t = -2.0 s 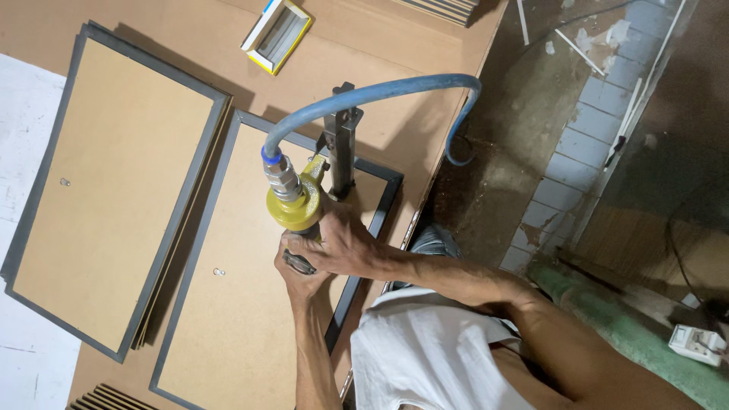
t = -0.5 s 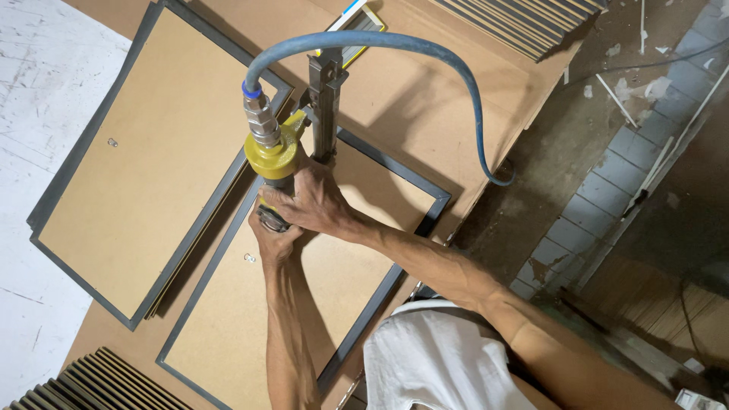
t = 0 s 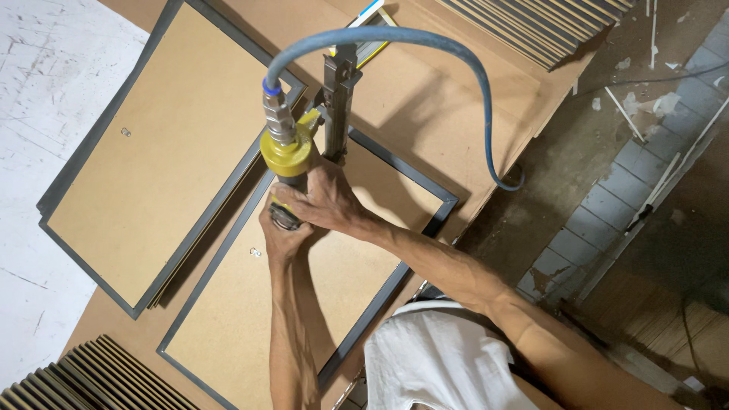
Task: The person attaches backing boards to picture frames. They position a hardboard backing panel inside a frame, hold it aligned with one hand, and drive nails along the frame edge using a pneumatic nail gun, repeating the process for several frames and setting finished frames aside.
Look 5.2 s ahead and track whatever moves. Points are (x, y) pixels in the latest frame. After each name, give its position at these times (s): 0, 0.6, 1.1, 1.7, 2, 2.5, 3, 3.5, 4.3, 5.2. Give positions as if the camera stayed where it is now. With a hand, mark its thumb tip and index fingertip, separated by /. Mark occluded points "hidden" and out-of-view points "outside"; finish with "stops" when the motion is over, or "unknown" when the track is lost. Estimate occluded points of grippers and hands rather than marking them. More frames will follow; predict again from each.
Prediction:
yellow pneumatic nail gun with blue hose: (300, 150) (378, 104) (339, 79) (306, 150) (274, 181) (274, 198) (218, 262) (203, 277) (168, 281) (175, 303)
left hand: (315, 220)/(300, 191) (220, 254)/(206, 256) (230, 244)/(212, 256) (233, 240)/(216, 253) (236, 240)/(217, 251) (240, 236)/(224, 248) (219, 257)/(209, 262) (216, 255)/(211, 258) (276, 374)/(247, 373) (277, 368)/(257, 360)
right hand: (276, 190)/(285, 158) (365, 101)/(375, 103) (338, 78)/(341, 70) (312, 155)/(320, 158) (278, 193)/(286, 189) (277, 206)/(285, 201) (224, 270)/(231, 268) (209, 286)/(212, 279) (189, 291)/(190, 279) (202, 314)/(199, 303)

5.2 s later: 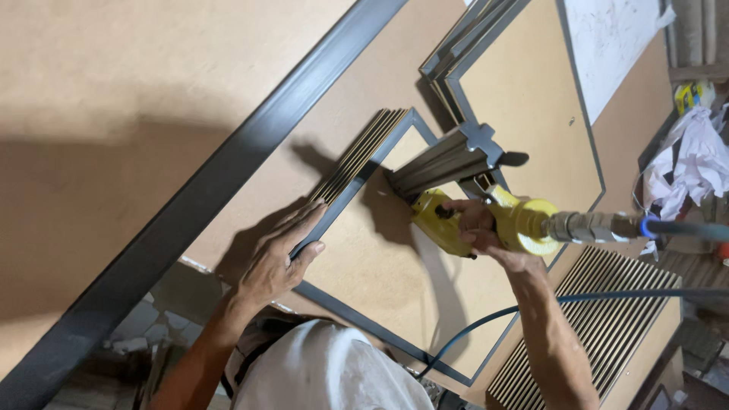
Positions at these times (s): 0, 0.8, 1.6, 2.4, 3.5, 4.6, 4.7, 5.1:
yellow pneumatic nail gun with blue hose: (478, 205) (440, 254) (442, 350) (490, 351) (481, 357) (506, 391) (508, 394) (512, 390)
left hand: (320, 243)/(320, 207) (319, 234)/(319, 197) (339, 317)/(350, 262) (344, 327)/(358, 274) (375, 335)/(393, 280) (407, 326)/(423, 305) stops
right hand: (467, 238)/(479, 239) (426, 289)/(441, 288) (459, 373)/(459, 353) (493, 372)/(494, 369) (491, 380)/(496, 373) outside outside/(522, 398) outside/(530, 406)

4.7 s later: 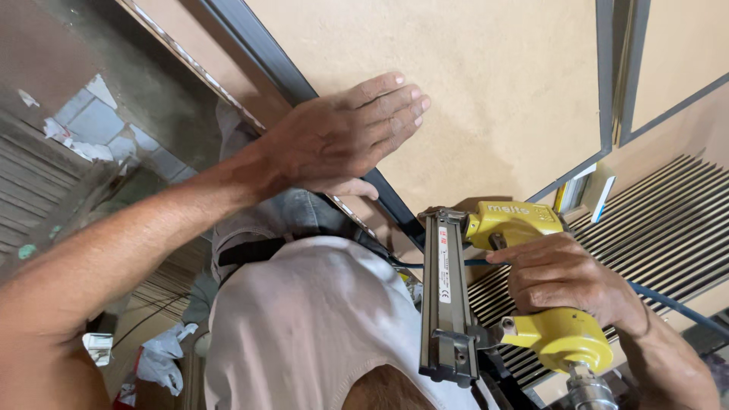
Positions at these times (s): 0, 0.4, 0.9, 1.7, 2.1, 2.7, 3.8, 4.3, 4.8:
yellow pneumatic nail gun with blue hose: (507, 285) (514, 285) (553, 316) (464, 268) (460, 266) (448, 257) (459, 233) (468, 191) (468, 197)
dark-edged picture frame with hardboard backing: (444, 34) (444, 34) (415, 29) outside outside outside outside stops
left hand: (382, 146)/(417, 115) (386, 143)/(418, 117) (342, 167)/(357, 140) outside outside outside (383, 211)/(447, 171) (385, 145)/(417, 126) (390, 156)/(432, 130)
right hand: (528, 325)/(528, 296) (526, 320)/(534, 313) (525, 321)/(536, 327) (456, 266)/(458, 272) (450, 262)/(451, 263) (427, 245)/(429, 248) (467, 229)/(480, 227) (478, 197)/(493, 211) (483, 205)/(492, 210)

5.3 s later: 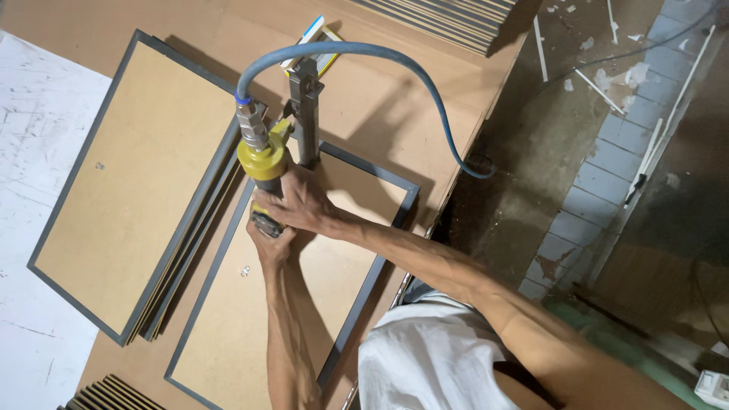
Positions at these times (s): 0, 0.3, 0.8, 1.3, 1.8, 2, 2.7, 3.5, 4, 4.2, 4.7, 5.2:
yellow pneumatic nail gun with blue hose: (277, 150) (267, 153) (291, 161) (358, 126) (302, 117) (298, 119) (250, 220) (234, 272) (197, 300) (205, 295) (178, 312) (158, 333)
left hand: (295, 219)/(277, 201) (286, 227)/(272, 202) (312, 230)/(287, 200) (249, 236)/(235, 239) (258, 228)/(246, 237) (256, 228)/(243, 237) (242, 242)/(234, 247) (216, 299)/(206, 301) (212, 298)/(214, 297) (215, 292)/(214, 290) (283, 401)/(259, 409) (285, 394)/(270, 396)
right hand: (257, 197)/(270, 180) (247, 194)/(258, 160) (269, 205)/(270, 183) (360, 134)/(367, 123) (304, 120)/(310, 114) (301, 121)/(307, 116) (255, 228)/(262, 223) (242, 278)/(247, 280) (207, 309)/(202, 301) (217, 304)/(213, 297) (201, 314)/(198, 309) (179, 331)/(177, 326)

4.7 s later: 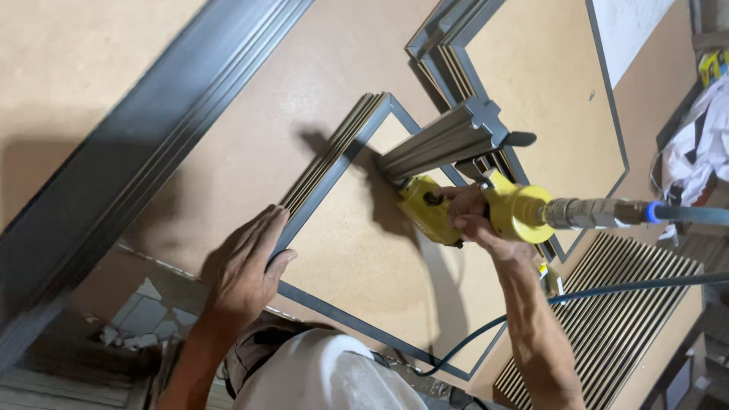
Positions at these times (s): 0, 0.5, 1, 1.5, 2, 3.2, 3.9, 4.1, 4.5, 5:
yellow pneumatic nail gun with blue hose: (469, 188) (465, 164) (409, 254) (414, 253) (537, 224) (433, 323) (483, 366) (478, 363) (481, 363) (514, 393)
left hand: (295, 251)/(282, 208) (291, 241)/(286, 213) (288, 236)/(287, 211) (294, 232)/(293, 206) (336, 314)/(343, 255) (349, 307)/(355, 252) (371, 310)/(388, 283) (362, 300)/(382, 282) (372, 330)/(381, 280) (411, 353)/(422, 314)
right hand: (462, 221)/(471, 224) (465, 203)/(473, 205) (405, 290)/(420, 291) (408, 285)/(425, 286) (528, 242)/(537, 251) (453, 358)/(454, 345) (494, 394)/(497, 382) (490, 387)/(496, 379) (502, 387)/(484, 378) outside/(536, 408)

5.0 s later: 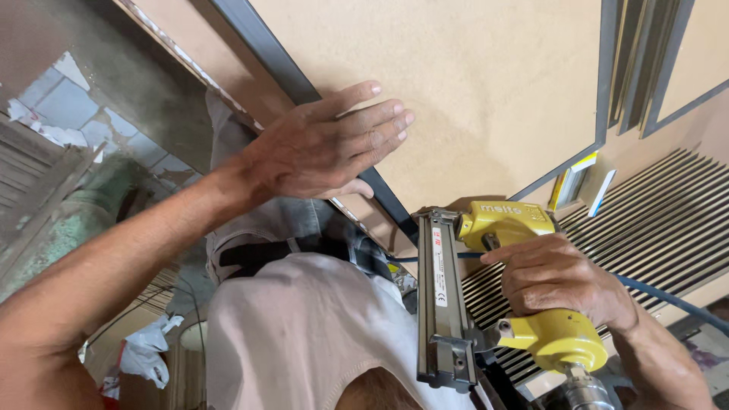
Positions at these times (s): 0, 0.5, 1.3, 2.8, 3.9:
yellow pneumatic nail gun with blue hose: (507, 285) (511, 277) (537, 296) (423, 259) (440, 236)
dark-edged picture frame with hardboard backing: (444, 46) (444, 46) outside outside outside
left hand: (363, 192)/(401, 127) (372, 152)/(407, 129) (325, 141)/(335, 123) outside (348, 203)/(420, 153)
right hand: (524, 317)/(533, 314) (525, 322)/(535, 308) (512, 303)/(522, 305) (405, 253)/(402, 263) (451, 246)/(472, 235)

